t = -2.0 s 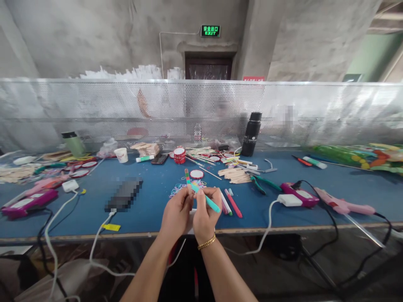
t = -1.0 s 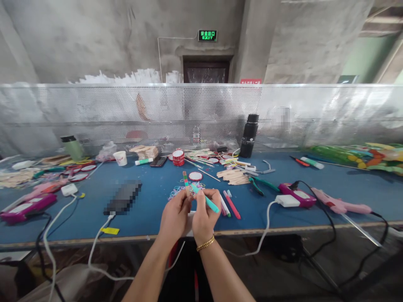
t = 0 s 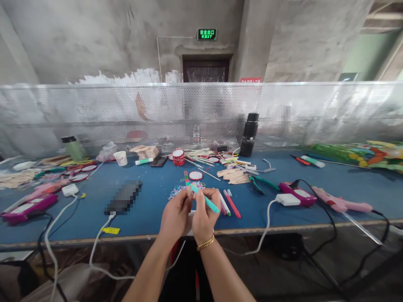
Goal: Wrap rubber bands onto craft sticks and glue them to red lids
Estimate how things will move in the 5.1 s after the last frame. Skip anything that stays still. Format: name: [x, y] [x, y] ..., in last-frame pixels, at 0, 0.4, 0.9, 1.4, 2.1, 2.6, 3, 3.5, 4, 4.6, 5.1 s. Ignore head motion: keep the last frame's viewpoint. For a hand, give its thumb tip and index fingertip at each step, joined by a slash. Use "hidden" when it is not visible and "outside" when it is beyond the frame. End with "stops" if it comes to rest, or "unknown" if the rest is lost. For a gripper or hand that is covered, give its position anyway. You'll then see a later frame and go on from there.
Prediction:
left hand: [191, 197]/[190, 206] [191, 197]/[190, 205] [192, 197]/[190, 206] [192, 197]/[191, 205] [192, 197]/[190, 206] [191, 197]/[192, 204] [191, 197]/[191, 204] [190, 197]/[191, 204] [191, 195]/[191, 204] [191, 196]/[196, 199] [192, 197]/[193, 206]
right hand: [202, 191]/[199, 196] [201, 191]/[198, 196] [199, 191]/[198, 195] [200, 190]/[198, 195] [200, 191]/[198, 196] [202, 191]/[200, 197] [202, 191]/[200, 197] [200, 191]/[197, 197] [203, 188]/[201, 186] [192, 189]/[199, 185] [213, 190]/[203, 187]

